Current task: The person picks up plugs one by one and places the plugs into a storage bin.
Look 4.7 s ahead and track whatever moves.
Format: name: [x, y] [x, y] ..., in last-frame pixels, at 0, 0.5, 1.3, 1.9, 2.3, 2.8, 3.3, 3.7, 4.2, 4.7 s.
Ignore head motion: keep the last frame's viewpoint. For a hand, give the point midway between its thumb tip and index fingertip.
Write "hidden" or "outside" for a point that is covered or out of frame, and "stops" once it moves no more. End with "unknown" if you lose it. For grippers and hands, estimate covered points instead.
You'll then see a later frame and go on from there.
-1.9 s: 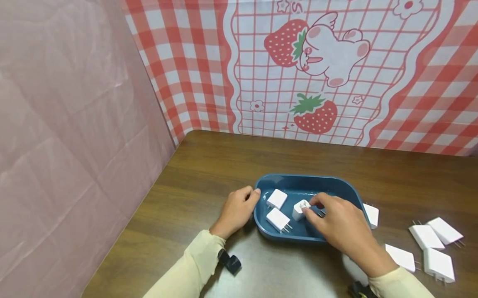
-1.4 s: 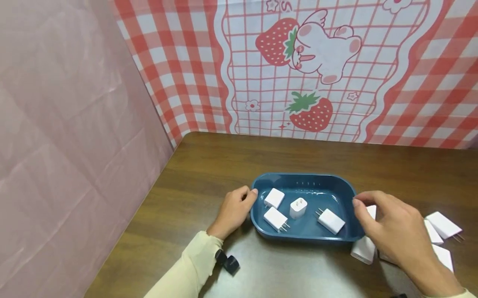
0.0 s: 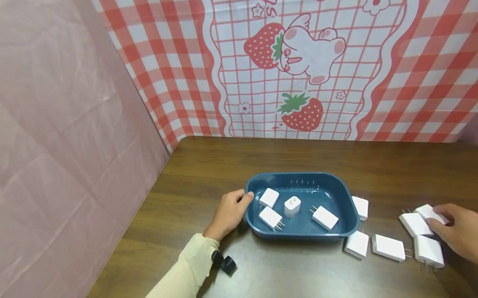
white rectangular USB charger plug: [431, 215] [430, 216] [431, 216] [433, 212] [435, 207] [431, 209] [427, 208] [417, 209] [382, 216] [347, 223]
right hand: [437, 213] [437, 214] [436, 214] [439, 210] [442, 204] [436, 206] [428, 208] [416, 211] [382, 218] [348, 224]

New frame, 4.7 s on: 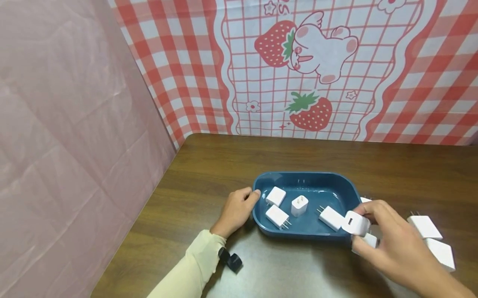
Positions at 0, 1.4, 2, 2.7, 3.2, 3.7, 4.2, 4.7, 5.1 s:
white rectangular USB charger plug: [356, 224] [302, 217] [298, 225] [302, 225] stops
right hand: [357, 225] [303, 216] [298, 218] [347, 212] [387, 220] [419, 228] [430, 229] [432, 232] [428, 232]

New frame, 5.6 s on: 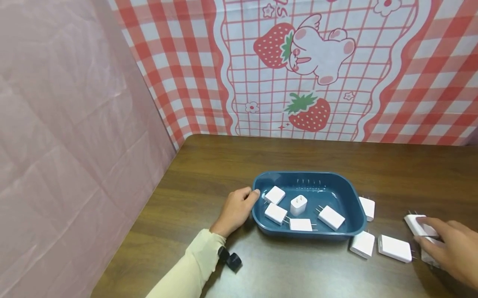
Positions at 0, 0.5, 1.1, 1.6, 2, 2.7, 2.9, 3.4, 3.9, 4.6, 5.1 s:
white dual-port USB charger plug: [420, 225] [417, 223] [416, 223] [415, 223] [416, 223] [416, 221] [413, 219] [412, 215] [401, 214] [394, 206] [372, 208]
right hand: [419, 224] [417, 219] [416, 221] [416, 222] [417, 222] [418, 218] [415, 217] [412, 211] [400, 210] [393, 205] [373, 208]

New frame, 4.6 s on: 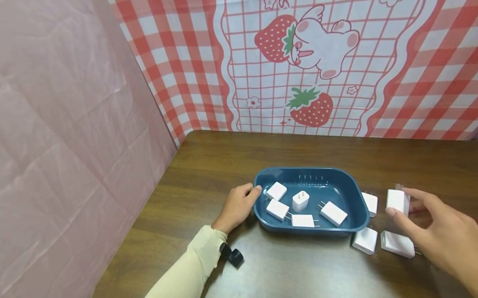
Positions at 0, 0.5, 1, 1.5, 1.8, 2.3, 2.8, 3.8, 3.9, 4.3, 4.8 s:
white dual-port USB charger plug: [398, 202] [375, 204] [351, 207] [325, 206] [312, 208] [285, 210] [279, 217] stops
right hand: [397, 201] [376, 205] [350, 208] [324, 207] [310, 208] [290, 210] [280, 213] [323, 214] [332, 215] [362, 222] [381, 226]

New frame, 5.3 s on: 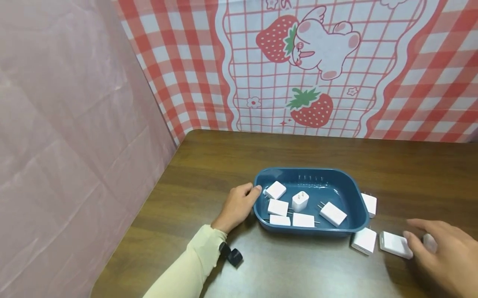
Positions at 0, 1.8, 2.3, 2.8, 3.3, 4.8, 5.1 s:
white square charger plug: [431, 243] [439, 248] [437, 248] [434, 247] [433, 247] [387, 210] [374, 204]
right hand: [410, 223] [436, 238] [436, 239] [429, 237] [427, 235] [390, 209] [377, 205]

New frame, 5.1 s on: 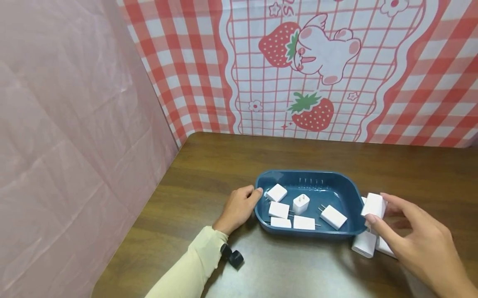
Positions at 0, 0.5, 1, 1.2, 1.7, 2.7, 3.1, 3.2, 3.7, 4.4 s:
white square charger plug: [374, 207] [352, 194] [334, 189] [328, 191] [324, 192] [314, 196] stops
right hand: [377, 207] [352, 193] [333, 188] [328, 190] [324, 190] [354, 196] [378, 212] [380, 218] [381, 242] [389, 251]

